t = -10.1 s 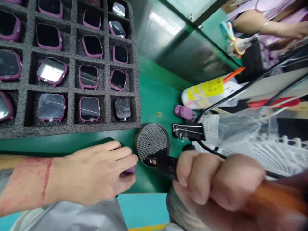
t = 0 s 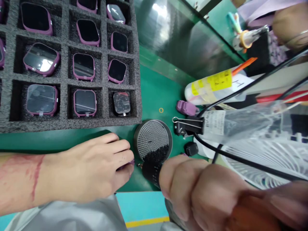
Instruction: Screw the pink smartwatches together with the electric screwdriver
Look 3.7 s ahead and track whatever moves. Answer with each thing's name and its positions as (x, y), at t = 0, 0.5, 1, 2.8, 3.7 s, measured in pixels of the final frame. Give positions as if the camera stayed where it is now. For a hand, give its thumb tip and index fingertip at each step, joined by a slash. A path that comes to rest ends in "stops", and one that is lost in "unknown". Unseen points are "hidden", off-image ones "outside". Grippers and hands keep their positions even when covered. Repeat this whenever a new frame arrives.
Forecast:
orange electric screwdriver: hidden hidden (278, 160) outside hidden
pink smartwatch: (127, 166) (126, 167) (120, 164) (132, 152) (123, 159)
left hand: (126, 171)/(124, 172) (126, 171)/(120, 171) (122, 173)/(126, 166) (139, 149)/(134, 162) (118, 162)/(129, 164)

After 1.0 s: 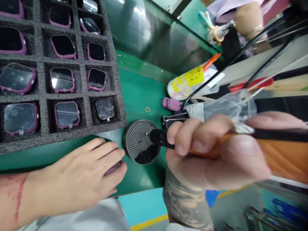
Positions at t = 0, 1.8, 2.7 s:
orange electric screwdriver: (226, 146) (261, 156) (291, 145)
pink smartwatch: (113, 168) (122, 155) (115, 163)
left hand: (116, 177)/(119, 169) (126, 151)/(125, 164) (110, 167)/(122, 167)
right hand: (230, 127)/(251, 120) (295, 141)/outside (221, 122)/(251, 118)

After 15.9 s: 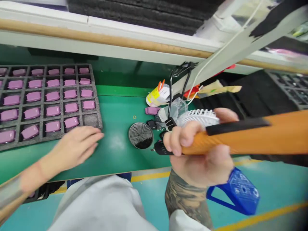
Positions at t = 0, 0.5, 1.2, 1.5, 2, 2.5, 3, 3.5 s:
orange electric screwdriver: (226, 138) (92, 113) (108, 117) (108, 124) (109, 119) stops
round perforated screw tray: (141, 135) (143, 135) (129, 141) (135, 137) (132, 133) stops
left hand: (108, 146)/(102, 132) (101, 125)/(92, 122) (110, 132)/(113, 123) (110, 139)/(112, 131) (117, 136)/(122, 132) stops
right hand: (217, 144)/(210, 117) (135, 145)/(148, 135) (128, 142)/(136, 130) (131, 142)/(138, 130) (124, 154)/(131, 139) (115, 153)/(119, 141) (116, 142)/(122, 131) (117, 142)/(123, 130)

